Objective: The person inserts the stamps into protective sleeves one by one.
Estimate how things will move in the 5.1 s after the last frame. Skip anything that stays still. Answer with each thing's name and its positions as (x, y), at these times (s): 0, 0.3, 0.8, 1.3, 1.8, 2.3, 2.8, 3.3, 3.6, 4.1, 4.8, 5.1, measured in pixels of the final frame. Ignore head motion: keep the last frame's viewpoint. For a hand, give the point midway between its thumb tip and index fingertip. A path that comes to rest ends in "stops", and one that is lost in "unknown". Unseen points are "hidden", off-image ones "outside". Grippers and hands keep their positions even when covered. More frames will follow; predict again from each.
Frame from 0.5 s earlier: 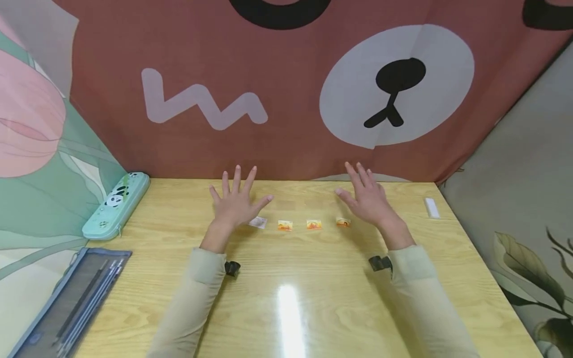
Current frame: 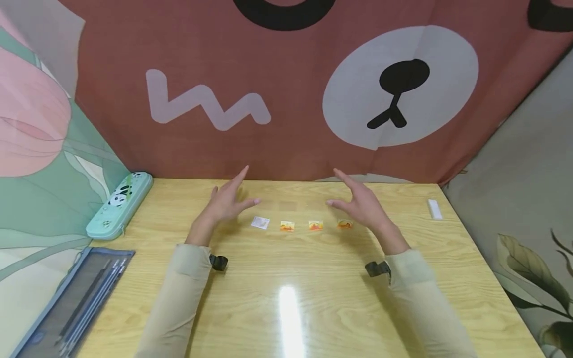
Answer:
white stamp: (260, 223) (260, 223) (260, 223) (260, 223) (260, 223) (260, 223) (260, 223) (260, 222) (259, 221) (258, 219) (289, 196) (304, 190)
clear plastic sleeve: (261, 206) (261, 206) (261, 206) (261, 206) (261, 206) (261, 206) (261, 206) (262, 204) (262, 204) (262, 203) (268, 195) (280, 197)
left hand: (256, 183) (255, 188) (260, 197) (259, 201) (260, 202) (260, 202) (258, 202) (258, 202) (258, 201) (256, 202) (265, 197) (273, 199)
right hand: (332, 186) (321, 194) (297, 208) (282, 215) (269, 220) (267, 224) (266, 223) (266, 223) (267, 223) (266, 219) (296, 200) (310, 195)

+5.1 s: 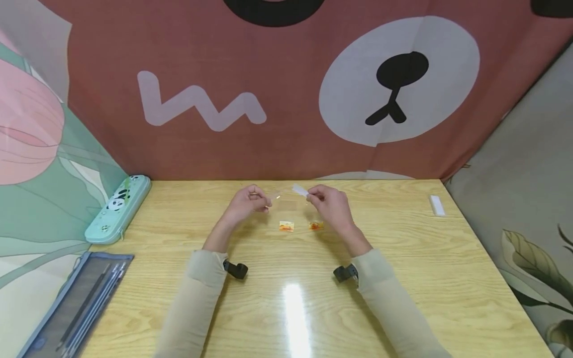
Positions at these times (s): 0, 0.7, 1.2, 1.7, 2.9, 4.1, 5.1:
white stamp: (301, 191) (315, 185) (324, 190) (312, 192) (315, 195) (312, 196) (307, 196)
left hand: (271, 200) (282, 196) (283, 195) (283, 196) (284, 194) (288, 198) (290, 199)
right hand: (308, 194) (323, 190) (323, 190) (319, 190) (323, 190) (320, 194) (316, 196)

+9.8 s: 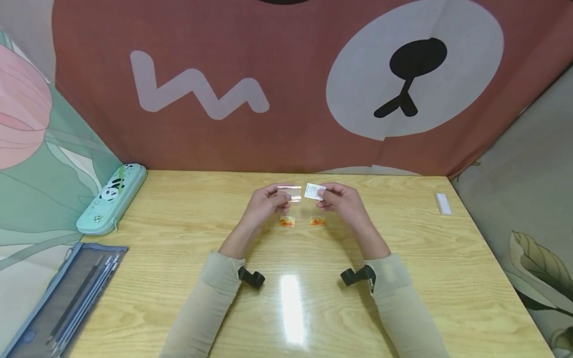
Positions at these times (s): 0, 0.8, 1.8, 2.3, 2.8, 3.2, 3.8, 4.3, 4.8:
clear plastic sleeve: (290, 194) (292, 192) (293, 192) (293, 192) (296, 196) (295, 194) (298, 194) (301, 192) (303, 193)

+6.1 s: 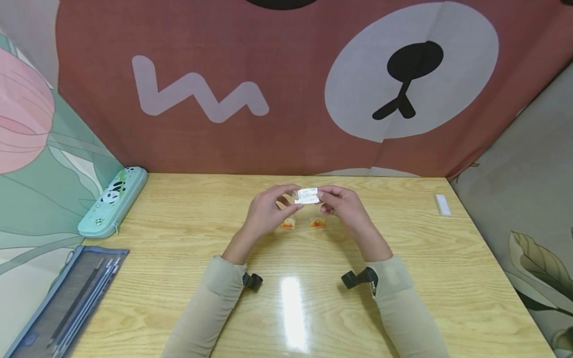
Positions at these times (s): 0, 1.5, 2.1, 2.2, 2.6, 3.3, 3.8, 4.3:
white stamp: (308, 196) (308, 200) (306, 200) (306, 200) (306, 199) (288, 190) (269, 184) (264, 192)
clear plastic sleeve: (306, 196) (307, 200) (305, 200) (305, 200) (305, 199) (287, 190) (268, 184) (263, 192)
left hand: (304, 198) (306, 201) (306, 201) (305, 201) (305, 200) (288, 192) (268, 185) (262, 191)

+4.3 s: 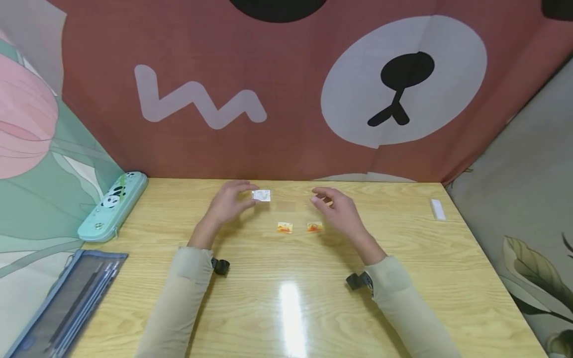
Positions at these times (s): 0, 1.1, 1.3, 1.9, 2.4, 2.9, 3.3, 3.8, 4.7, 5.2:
white stamp: (261, 196) (253, 209) hidden hidden hidden hidden hidden hidden (245, 205) (245, 205)
clear plastic sleeve: (261, 196) (253, 209) hidden hidden hidden hidden hidden hidden (245, 205) (245, 205)
orange and yellow stamp: (285, 228) (285, 228) (285, 228) (285, 228) (285, 228) (285, 228) (284, 229) (298, 209) (317, 197) (316, 199)
left hand: (260, 195) (262, 196) (271, 196) (284, 201) (285, 203) (285, 205) (283, 208) (285, 201) (289, 200) (284, 197)
right hand: (314, 194) (302, 215) (300, 216) (293, 223) (288, 228) (288, 229) (289, 230) (300, 213) (322, 196) (321, 199)

